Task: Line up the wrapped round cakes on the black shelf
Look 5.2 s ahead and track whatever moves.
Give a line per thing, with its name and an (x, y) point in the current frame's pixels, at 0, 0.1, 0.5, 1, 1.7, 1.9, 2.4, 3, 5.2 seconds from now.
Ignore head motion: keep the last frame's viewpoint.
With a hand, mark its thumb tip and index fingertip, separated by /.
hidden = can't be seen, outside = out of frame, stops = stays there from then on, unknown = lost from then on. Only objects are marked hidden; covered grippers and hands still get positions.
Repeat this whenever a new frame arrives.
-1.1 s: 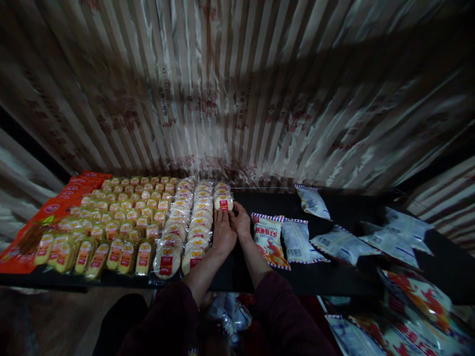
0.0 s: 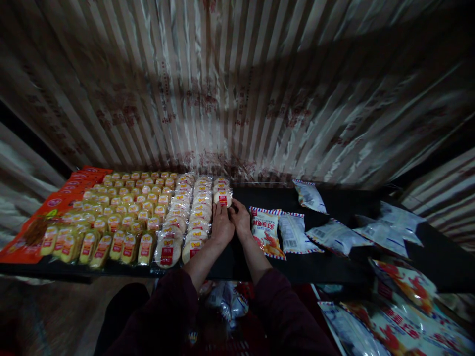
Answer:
left hand: (226, 219)/(225, 205) (227, 219)/(226, 205) (228, 221)/(228, 208) (229, 228)/(232, 216) (228, 261)/(231, 244) (227, 270)/(232, 253) (225, 290)/(232, 269) (221, 318)/(232, 295) (211, 336)/(218, 331)
right hand: (232, 209)/(230, 200) (232, 210)/(230, 201) (233, 211)/(229, 204) (235, 218)/(229, 210) (235, 247)/(226, 238) (235, 255)/(226, 245) (234, 272)/(225, 260) (231, 298)/(221, 284) (217, 328)/(209, 325)

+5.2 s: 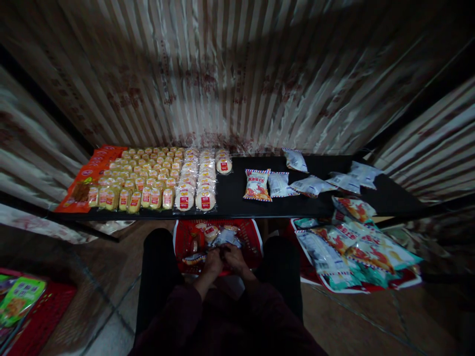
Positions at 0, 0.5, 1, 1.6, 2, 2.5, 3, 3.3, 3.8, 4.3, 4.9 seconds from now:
right hand: (224, 251)/(218, 250) (228, 245)/(226, 245) unknown

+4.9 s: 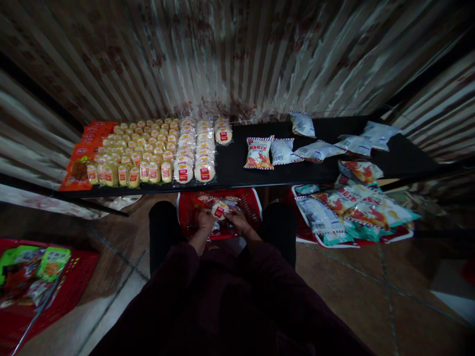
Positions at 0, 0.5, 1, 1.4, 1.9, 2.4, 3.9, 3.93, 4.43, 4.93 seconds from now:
wrapped round white cake with red label: (220, 211) (223, 209) (219, 210) (220, 209) (221, 209) (223, 208) (228, 207) (228, 207) (227, 204) (221, 202)
right hand: (224, 213)/(226, 209) (227, 209)/(227, 206) (226, 211)/(226, 209) (225, 214)/(226, 208) (227, 213)/(228, 207) (230, 210)/(229, 206) (234, 209)/(233, 203) (234, 209)/(233, 203) (231, 209)/(230, 202) (229, 211)/(223, 203)

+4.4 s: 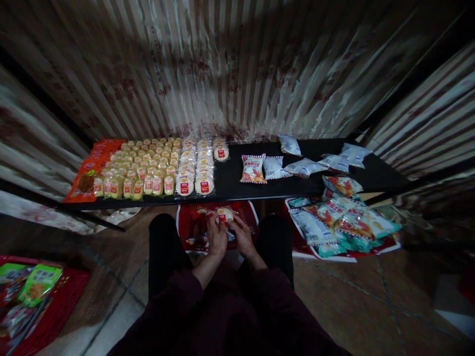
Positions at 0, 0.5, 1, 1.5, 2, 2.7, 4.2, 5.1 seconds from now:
wrapped round white cake with red label: (225, 216) (219, 213) (218, 218) (220, 217) (220, 218) (224, 216) (230, 209) (231, 192)
left hand: (221, 222)/(219, 216) (219, 218)/(222, 215) (214, 216)/(219, 213) (212, 216)/(218, 213) (214, 218)/(219, 214) (227, 223)/(220, 214) (224, 220)/(221, 209) (223, 203)/(224, 196)
right hand: (229, 220)/(228, 214) (227, 221)/(222, 214) (229, 220)/(224, 215) (232, 222)/(227, 215) (231, 222)/(227, 216) (228, 220)/(224, 216) (238, 213)/(237, 206) (239, 194)/(237, 190)

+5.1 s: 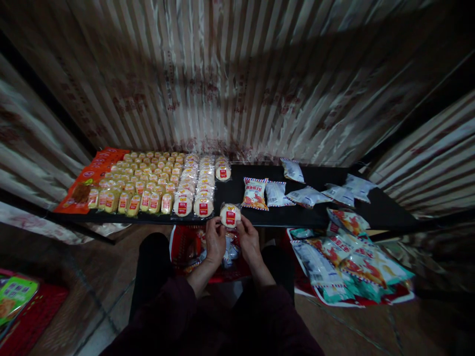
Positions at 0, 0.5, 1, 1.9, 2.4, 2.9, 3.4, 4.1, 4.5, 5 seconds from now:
wrapped round white cake with red label: (230, 217) (232, 206) (233, 200) (231, 186) (229, 180) (227, 178) stops
left hand: (221, 228)/(222, 220) (225, 225)/(225, 210) (229, 222)/(226, 203) (232, 214)/(228, 193) (229, 207)/(228, 189) (229, 198)/(227, 184) (228, 196)/(227, 184) (228, 193)/(226, 183) stops
right hand: (238, 221)/(237, 214) (239, 212)/(239, 205) (240, 206)/(239, 200) (239, 190)/(237, 186) (237, 186)/(235, 181) (235, 183)/(233, 179) stops

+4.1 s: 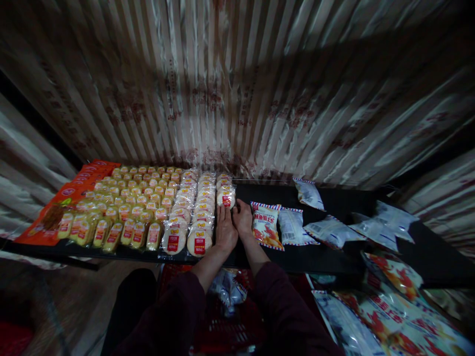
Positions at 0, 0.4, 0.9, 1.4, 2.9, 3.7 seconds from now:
left hand: (230, 222)/(228, 207) (229, 220)/(230, 206) (229, 220)/(231, 206) (230, 222)/(232, 211) (229, 296)/(234, 278) (215, 309)/(218, 303)
right hand: (236, 208)/(236, 200) (235, 207)/(234, 199) (234, 208)/(234, 200) (237, 212)/(236, 204) (234, 285)/(226, 274) (214, 302)/(211, 300)

